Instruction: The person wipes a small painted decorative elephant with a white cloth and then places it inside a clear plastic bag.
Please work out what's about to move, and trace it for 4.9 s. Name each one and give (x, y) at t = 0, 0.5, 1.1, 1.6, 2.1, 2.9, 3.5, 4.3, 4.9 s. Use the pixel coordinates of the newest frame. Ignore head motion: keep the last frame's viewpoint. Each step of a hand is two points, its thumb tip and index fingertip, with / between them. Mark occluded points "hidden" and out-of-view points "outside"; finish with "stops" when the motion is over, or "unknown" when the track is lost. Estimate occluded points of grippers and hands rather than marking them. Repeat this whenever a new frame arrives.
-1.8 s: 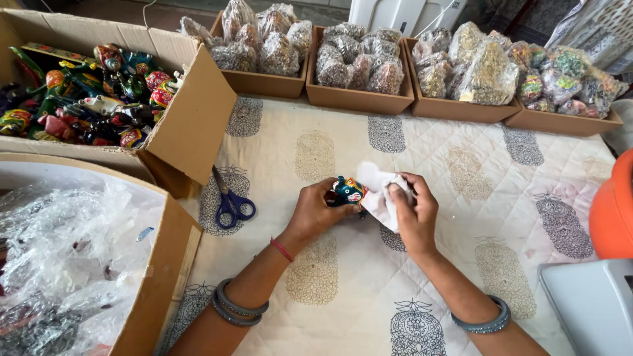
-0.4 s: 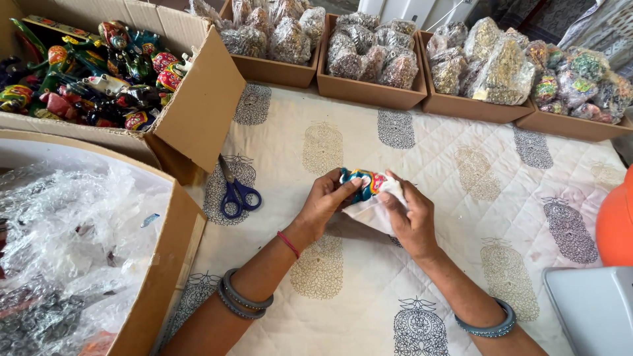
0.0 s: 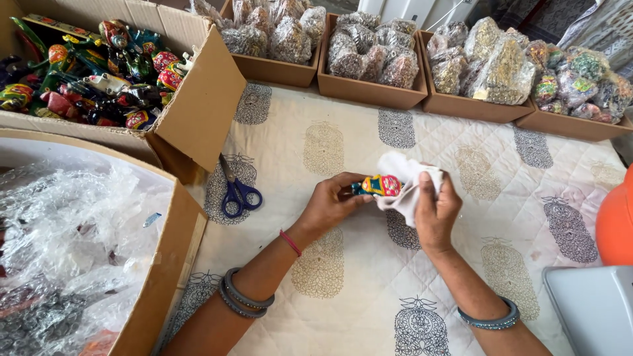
small painted elephant figurine: (378, 186) (361, 193) (365, 192) (372, 186) (363, 186) (368, 196) (376, 201) (371, 203) (377, 214)
white cloth: (407, 184) (374, 198) (387, 190) (417, 187) (387, 205) (391, 210) (410, 190) (391, 207) (388, 206)
left hand: (370, 200)/(371, 181) (362, 202)/(368, 187) (371, 204)/(370, 184) (365, 192)/(363, 181) (365, 194)/(365, 189) (371, 210)/(369, 189) (377, 209)/(368, 194) (378, 209)/(368, 188) (378, 205)/(369, 166)
right hand: (424, 176)/(418, 169) (374, 196)/(370, 180) (389, 175)/(383, 173) (428, 175)/(421, 174) (383, 196)/(382, 180) (387, 193)/(383, 188) (427, 176)/(426, 170) (394, 198)/(396, 193) (389, 196)/(382, 189)

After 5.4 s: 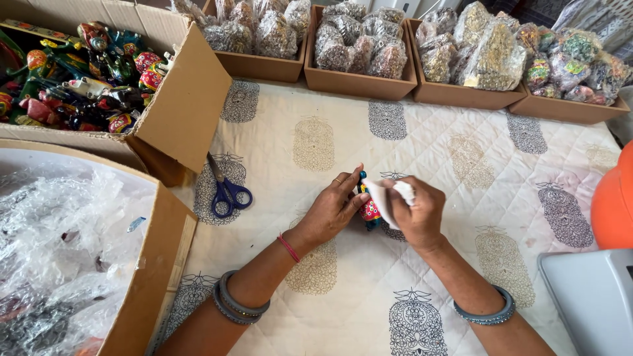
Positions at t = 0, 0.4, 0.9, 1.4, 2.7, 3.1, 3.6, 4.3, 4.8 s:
small painted elephant figurine: (369, 206) (368, 206) (365, 192) (359, 206) (352, 190) (346, 187) (343, 203) (337, 183) (335, 182)
white cloth: (388, 199) (375, 200) (397, 191) (367, 196) (373, 201) (368, 199) (362, 183) (372, 187) (358, 202)
left hand: (369, 196)/(361, 165) (374, 227)/(362, 162) (362, 213)/(362, 171) (368, 224)/(356, 205) (341, 172)/(359, 179) (329, 167)/(348, 171) (331, 171)/(351, 170) (321, 158)/(346, 170) (320, 161)/(340, 167)
right hand: (391, 184)/(389, 184) (379, 186)/(371, 170) (401, 178)/(408, 169) (358, 204)/(363, 175) (366, 203)/(370, 181) (365, 213)/(361, 193) (359, 216)/(345, 191) (379, 210)/(372, 185) (359, 224)/(351, 196)

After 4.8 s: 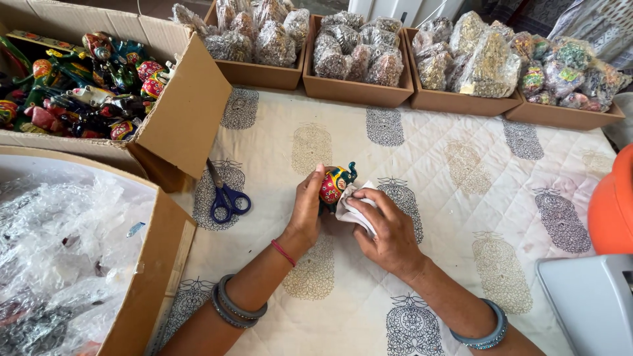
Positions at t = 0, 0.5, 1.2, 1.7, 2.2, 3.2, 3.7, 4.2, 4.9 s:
small painted elephant figurine: (334, 186) (343, 189) (347, 187) (341, 203) (346, 205) (359, 207) (348, 187) (343, 187) (342, 185)
white cloth: (356, 206) (366, 216) (370, 219) (364, 196) (378, 207) (372, 194) (379, 194) (371, 204) (375, 200)
left hand: (319, 166)/(338, 171) (328, 169)/(345, 179) (338, 171)/(343, 179) (333, 170)/(349, 193) (326, 168)/(343, 188) (352, 215)/(362, 181) (346, 197)/(340, 169) stops
right hand: (358, 228)/(350, 200) (360, 218)/(354, 197) (365, 223)/(364, 203) (368, 219)/(358, 200) (362, 207)/(362, 190) (377, 210)/(362, 192) (383, 198)/(379, 178) (370, 218)/(364, 200) (373, 214)/(372, 197)

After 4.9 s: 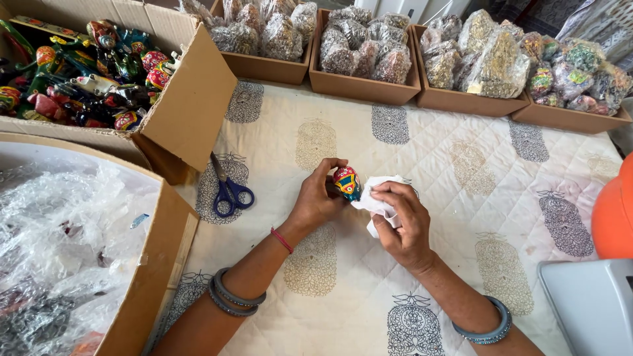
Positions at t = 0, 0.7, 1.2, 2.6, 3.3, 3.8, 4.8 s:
small painted elephant figurine: (346, 183) (348, 188) (352, 194) (358, 199) (348, 188) (346, 179) (345, 184)
white cloth: (379, 199) (377, 201) (376, 195) (381, 200) (372, 196) (360, 203) (372, 197)
left hand: (349, 198)/(345, 165) (345, 201)/(348, 167) (354, 209)/(357, 173) (361, 214)/(360, 182) (353, 202)/(353, 171) (349, 180)/(348, 164) (341, 178)/(344, 160)
right hand: (377, 212)/(376, 195) (372, 213)/(367, 198) (373, 210)/(368, 193) (381, 201)/(374, 186) (377, 213)/(367, 196) (362, 223)/(351, 210) (363, 218)/(360, 199)

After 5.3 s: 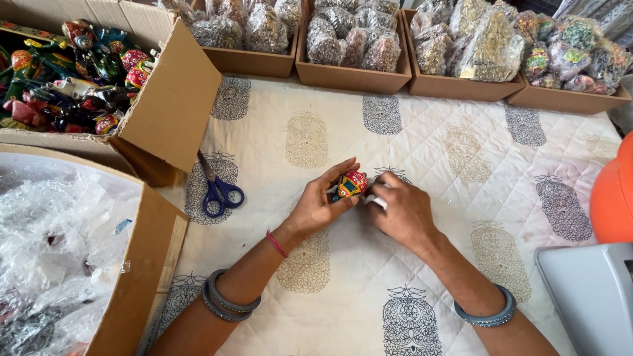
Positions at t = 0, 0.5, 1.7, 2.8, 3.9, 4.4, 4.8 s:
small painted elephant figurine: (350, 185) (345, 195) (344, 202) (341, 188) (345, 200) (354, 201) (347, 194)
white cloth: (376, 198) (365, 177) (363, 195) (363, 194) (358, 201) (375, 196) (355, 197)
left hand: (355, 201)/(354, 159) (354, 207)/(358, 180) (356, 217)/(351, 193) (347, 177)/(349, 168) (344, 174)/(355, 184) (357, 194)/(351, 154) (337, 171)/(348, 165)
right hand: (373, 207)/(372, 194) (363, 200)/(356, 179) (359, 206)/(355, 190) (359, 197)/(363, 181) (355, 200)/(359, 188) (371, 185)/(374, 178) (352, 222)/(348, 202)

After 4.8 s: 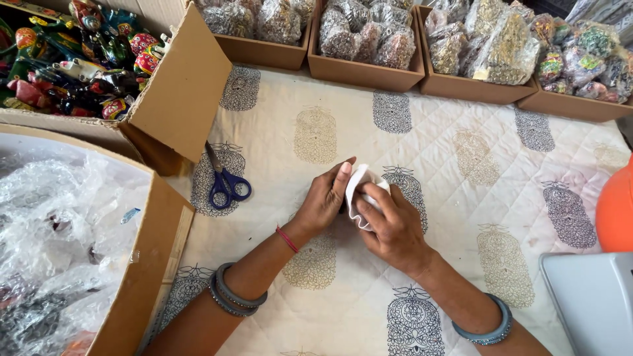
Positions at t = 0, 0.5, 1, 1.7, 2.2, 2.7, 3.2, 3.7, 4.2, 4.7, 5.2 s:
small painted elephant figurine: (355, 190) (347, 183) (368, 194) (367, 199) (349, 201) (363, 198) (363, 199) (355, 206) (360, 203) (352, 187) (353, 184)
white cloth: (363, 194) (372, 198) (401, 177) (389, 191) (373, 186) (382, 195) (378, 190) (373, 192) (375, 194) (375, 177) (385, 198)
left hand: (347, 166)/(356, 161) (328, 150)/(355, 173) (376, 200)/(366, 168) (371, 208)/(366, 167) (364, 187)/(365, 178) (359, 183)/(362, 169) (360, 183)/(368, 165) (359, 180)/(366, 177) (360, 180)/(370, 176) (339, 160)/(357, 162) (327, 154)/(352, 156)
right hand: (359, 219)/(356, 198) (373, 217)/(368, 204) (398, 181)/(401, 166) (387, 182)/(383, 179) (363, 207)/(367, 192) (378, 188)/(378, 179) (377, 197)/(378, 182) (363, 213)/(368, 197) (372, 197)/(375, 184) (369, 192)/(374, 170) (379, 190)/(373, 181)

